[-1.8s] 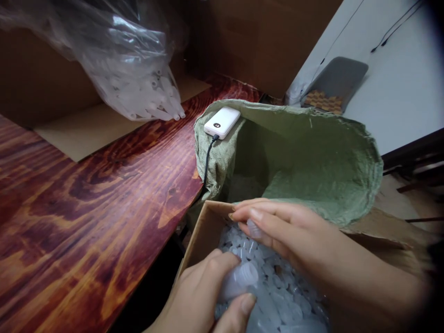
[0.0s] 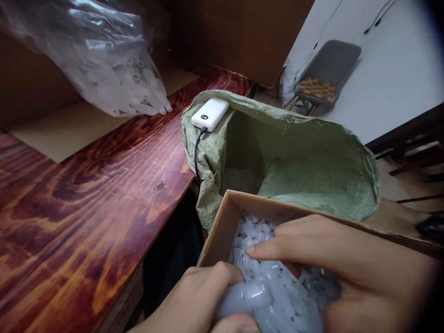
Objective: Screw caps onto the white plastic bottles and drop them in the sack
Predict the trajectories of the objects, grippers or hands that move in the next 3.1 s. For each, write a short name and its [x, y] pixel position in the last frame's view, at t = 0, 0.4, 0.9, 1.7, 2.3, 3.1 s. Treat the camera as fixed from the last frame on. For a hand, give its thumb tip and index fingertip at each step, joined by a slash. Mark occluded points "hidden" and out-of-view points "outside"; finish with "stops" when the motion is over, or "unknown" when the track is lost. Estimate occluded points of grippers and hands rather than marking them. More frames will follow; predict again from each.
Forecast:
white plastic bottle: [234, 301] [237, 308] [244, 323] [244, 309] hidden hidden
translucent bottle cap: [258, 295] [263, 305] [267, 319] hidden hidden hidden
left hand: [259, 332]/[244, 297] outside/[247, 312] outside/[250, 327] outside/[242, 299] [215, 289]/[233, 281] outside/[265, 306]
right hand: outside/[256, 293] outside/[268, 318] [262, 320]/outside [241, 290]/[285, 325] [239, 206]/[245, 191] [232, 246]/[242, 234]

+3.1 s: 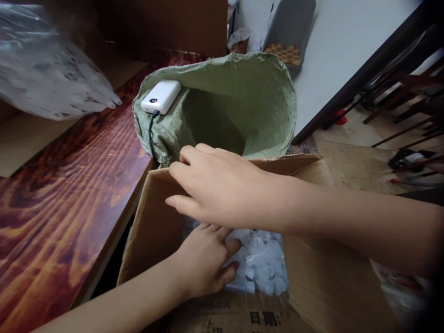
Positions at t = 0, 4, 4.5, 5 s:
translucent bottle cap: hidden hidden [180, 210] [172, 178]
right hand: [172, 197]/[188, 189] [216, 256]/[218, 256] [180, 213]/[171, 217] [171, 176]/[172, 178]

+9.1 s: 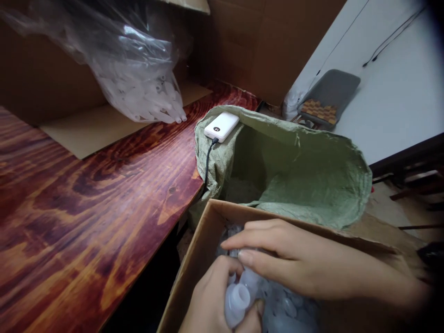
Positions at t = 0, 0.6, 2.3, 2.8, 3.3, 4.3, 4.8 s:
white plastic bottle: [248, 284] [244, 274] [249, 287] [249, 287] [248, 288] hidden hidden
translucent bottle cap: [254, 270] [252, 262] [262, 279] [259, 278] [257, 272] hidden hidden
white plastic bottle: [236, 304] [238, 292] [246, 312] [244, 311] [246, 312] [237, 306] [235, 301]
translucent bottle cap: hidden hidden hidden hidden hidden [272, 240] [249, 255]
white plastic bottle: hidden hidden [235, 277] [235, 278] [237, 280] [222, 266] [218, 261]
left hand: [252, 306]/[244, 288] [242, 295]/[242, 280] [243, 314]/[240, 253] [245, 312]/[242, 254] [249, 309]/[240, 260] [246, 262]/[233, 261] [244, 250]/[235, 269]
right hand: [241, 259]/[223, 251] [256, 277]/[243, 273] [279, 317]/[252, 269] [264, 291]/[262, 291] [248, 273]/[275, 287] [260, 233]/[253, 232] [249, 267]/[238, 262]

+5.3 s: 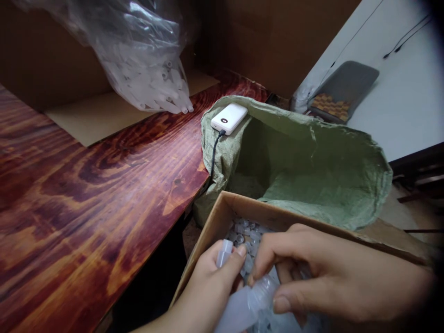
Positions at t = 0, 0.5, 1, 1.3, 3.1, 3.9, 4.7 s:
translucent bottle cap: [262, 292] [261, 296] [265, 311] [264, 312] hidden hidden hidden
white plastic bottle: [224, 254] [226, 256] [229, 262] [230, 261] [229, 260] [240, 284] [239, 291]
translucent bottle cap: hidden hidden hidden hidden hidden [266, 239] [262, 274]
left hand: [248, 242]/[240, 265] [253, 249]/[241, 267] [261, 260]/[241, 272] [259, 264]/[242, 273] [255, 252]/[238, 265] [237, 234]/[247, 272] [235, 232]/[249, 272]
right hand: [268, 309]/[256, 285] [272, 329]/[259, 303] unknown

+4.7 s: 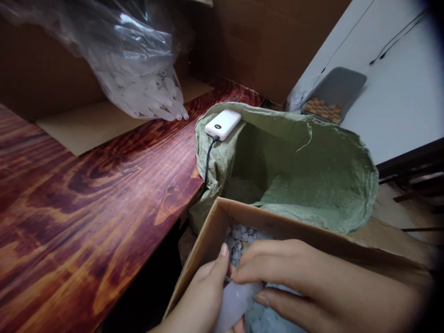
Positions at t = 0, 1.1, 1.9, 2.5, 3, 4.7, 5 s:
white plastic bottle: [233, 303] [234, 321] [291, 170] hidden hidden hidden hidden
translucent bottle cap: [254, 286] [255, 307] [319, 175] hidden hidden hidden hidden
left hand: [228, 241]/[245, 282] [243, 248]/[248, 285] [249, 266]/[242, 300] unknown
right hand: [259, 298]/[224, 289] outside/[251, 308] [301, 197]/[317, 180] [256, 220]/[259, 223] [255, 228]/[251, 226] [235, 275]/[240, 271] [250, 286]/[236, 287]

